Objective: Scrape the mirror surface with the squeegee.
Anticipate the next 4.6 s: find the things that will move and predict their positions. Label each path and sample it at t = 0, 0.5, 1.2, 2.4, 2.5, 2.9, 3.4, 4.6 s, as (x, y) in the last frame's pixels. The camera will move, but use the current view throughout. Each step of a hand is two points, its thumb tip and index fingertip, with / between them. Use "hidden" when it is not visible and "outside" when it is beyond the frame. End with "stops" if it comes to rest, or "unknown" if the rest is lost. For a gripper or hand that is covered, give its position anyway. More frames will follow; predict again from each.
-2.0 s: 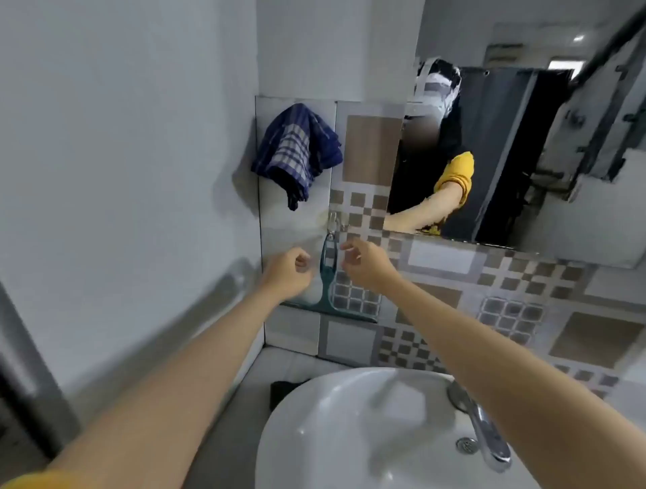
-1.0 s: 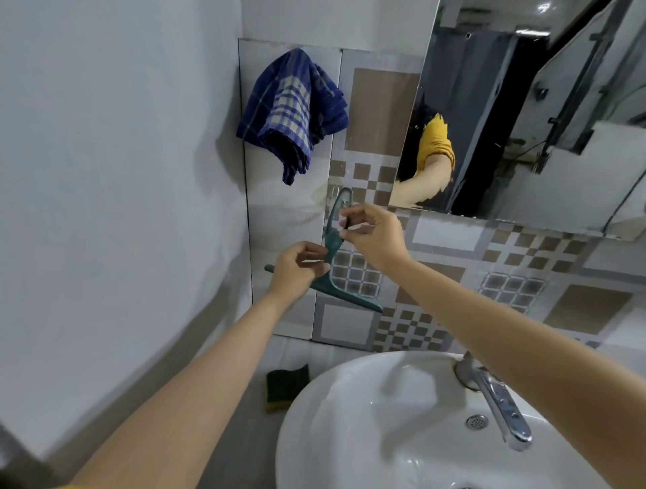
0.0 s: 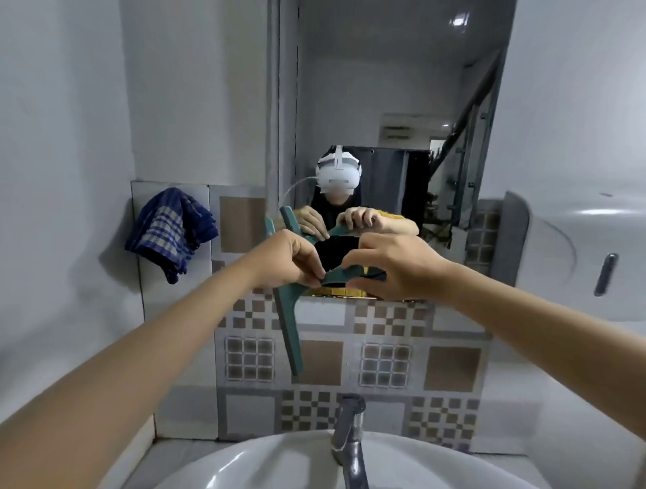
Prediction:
teal squeegee: (301, 282) (336, 91) (287, 2) (331, 11) (351, 12) (428, 13) (489, 16) (417, 90)
left hand: (312, 284)/(324, 275) (266, 167)/(258, 135) (263, 187)/(261, 137) (269, 185)/(271, 139) (268, 185)/(271, 140) (269, 175)/(271, 139) (273, 177)/(267, 134) (265, 179)/(267, 141)
right hand: (349, 281)/(345, 265) (371, 103)/(374, 81) outside (371, 17)/outside (390, 17)/outside (471, 24)/(464, 4) (535, 28)/(527, 13) (415, 108)/(433, 94)

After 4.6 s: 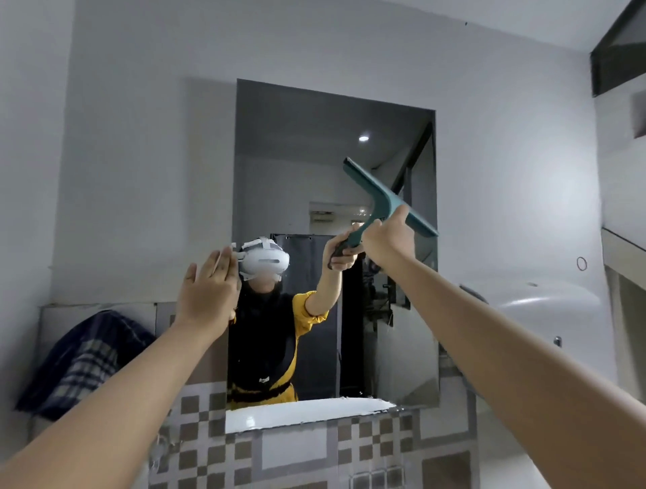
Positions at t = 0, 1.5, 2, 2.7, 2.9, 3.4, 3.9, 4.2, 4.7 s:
teal squeegee: (384, 209) (293, 231) (358, 236) (420, 250) (421, 258) (399, 284) (324, 296) (280, 310) (305, 319)
left hand: (230, 292)/(233, 252) (227, 367)/(227, 299) (235, 343)/(227, 289) (234, 346)/(227, 289) (236, 346)/(228, 288) (237, 345)/(228, 287) (231, 370)/(228, 314) (230, 400)/(226, 334) (234, 404)/(225, 341)
right hand: (381, 222)/(393, 210) (315, 266)/(317, 248) (390, 268)/(386, 246) (449, 280)/(447, 264) (439, 288)/(440, 277) (396, 304)/(401, 304) (302, 307)/(314, 308) (253, 338)/(263, 340) (318, 370)/(322, 340)

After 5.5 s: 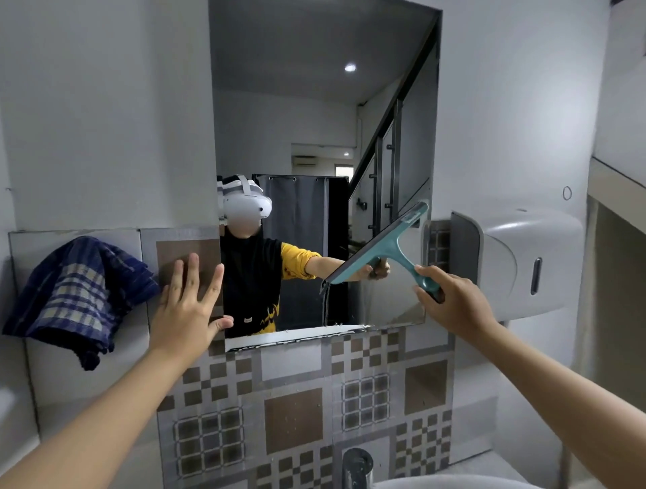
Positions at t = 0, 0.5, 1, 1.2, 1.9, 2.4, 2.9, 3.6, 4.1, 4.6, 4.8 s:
teal squeegee: (394, 253) (405, 286) (394, 306) (387, 313) (327, 328) (275, 332) (259, 340) (262, 361) (272, 366) (262, 397) (253, 423)
left hand: (228, 327)/(217, 269) (227, 325)/(216, 269) (228, 324)/(217, 268) (228, 325)/(217, 268) (232, 322)/(218, 266) (224, 330)/(217, 271) (197, 351)/(198, 284) (183, 355)/(187, 288) (186, 356)/(187, 287) (267, 381)/(269, 338) (275, 427)/(278, 415)
right hand: (415, 292)/(417, 270) (412, 324)/(418, 314) (392, 336)/(397, 336) (380, 337)/(384, 340) (306, 341)/(312, 347) (239, 344)/(250, 348) (217, 369)/(229, 368) (239, 414)/(249, 405) (261, 420)/(270, 404) (286, 442)/(285, 412) (301, 444)/(303, 421)

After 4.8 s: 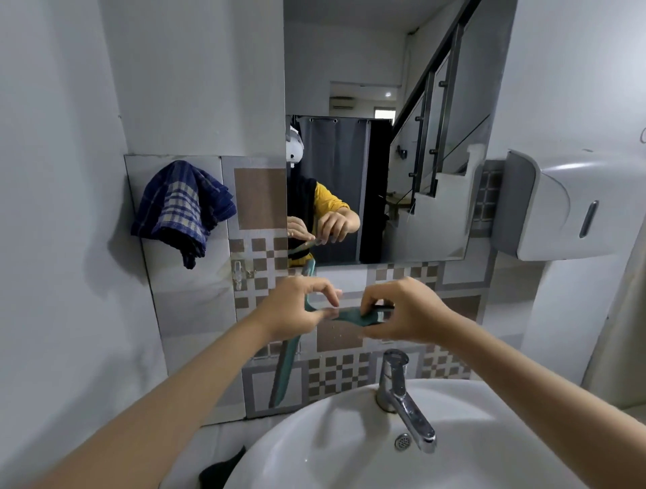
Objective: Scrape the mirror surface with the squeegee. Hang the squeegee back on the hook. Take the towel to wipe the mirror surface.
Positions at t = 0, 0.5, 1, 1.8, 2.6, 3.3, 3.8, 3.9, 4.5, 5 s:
teal squeegee: (317, 316) (277, 351) (232, 367) (244, 341) stops
blue plaid towel: (182, 209) (182, 209) (182, 209) (182, 209) (182, 214) (219, 160) (357, 148) (374, 150) (387, 174) (410, 126)
left hand: (339, 314)/(341, 306) (283, 338)/(292, 328) (231, 356)/(230, 342) (179, 268)/(174, 259) (160, 193)/(167, 183) (177, 109)/(190, 97) (362, 76)/(353, 63) (387, 76)/(369, 61) (418, 89)/(411, 78) (393, 53)/(393, 46)
right hand: (358, 328)/(360, 313) (306, 302)/(308, 283) (241, 315)/(242, 293) (230, 239)/(229, 231) (191, 188)/(190, 170) (236, 112)/(228, 102) (397, 63)/(354, 69) (416, 75)/(371, 70) (415, 160)/(427, 104) (453, 92)/(440, 68)

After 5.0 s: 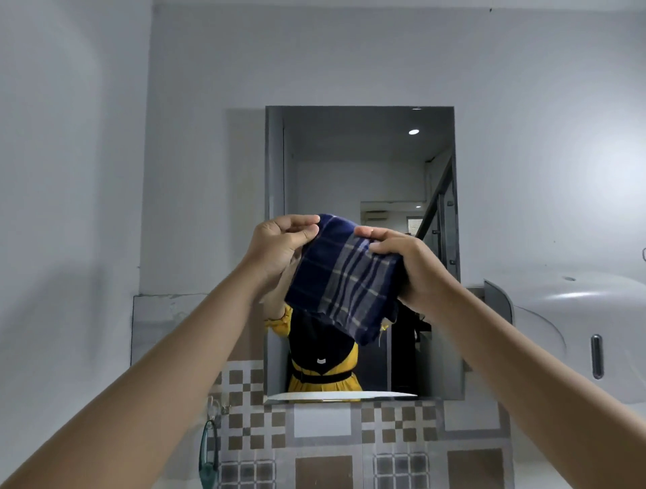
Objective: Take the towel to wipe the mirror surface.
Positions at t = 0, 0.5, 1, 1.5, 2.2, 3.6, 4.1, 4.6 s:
blue plaid towel: (343, 277) (376, 146) (353, 159) (289, 142) (422, 140) (372, 203) (418, 233) (284, 232)
left hand: (317, 227)/(320, 220) (281, 251)/(270, 200) (274, 271)/(264, 211) (274, 271)/(265, 212) (275, 272)/(266, 213) (276, 315)/(268, 252) (276, 316)/(267, 252) (270, 375)/(265, 309)
right hand: (370, 253)/(353, 237) (367, 149)/(376, 98) (331, 154)/(334, 132) (267, 140)/(258, 118) (401, 133)/(399, 110) (354, 213)/(347, 190) (397, 222)/(415, 204) (257, 246)/(256, 219)

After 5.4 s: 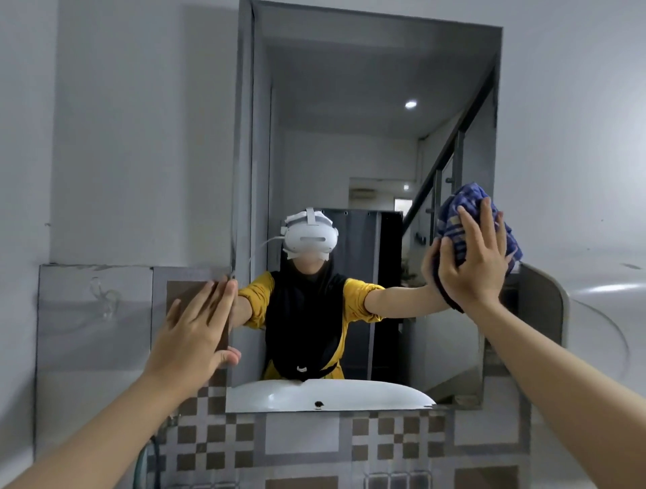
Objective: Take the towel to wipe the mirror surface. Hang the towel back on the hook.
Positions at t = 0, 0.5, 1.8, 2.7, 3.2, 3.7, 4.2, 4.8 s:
blue plaid towel: (476, 240) (346, 250) (438, 331) (300, 350) (453, 370) (336, 392) (204, 416) outside
left hand: (236, 375)/(230, 284) (231, 369)/(229, 299) (233, 377)/(224, 318) (209, 412)/(208, 344) (210, 417)/(207, 344) (209, 417)/(208, 344) (165, 399)/(163, 351) (94, 399)/(103, 378)
right hand: (446, 240)/(459, 210) (300, 255)/(314, 221) (412, 322)/(437, 300) (271, 370)/(264, 341) (431, 363)/(453, 340) (308, 378)/(345, 362) (193, 444)/(189, 400) (104, 475)/(114, 439)

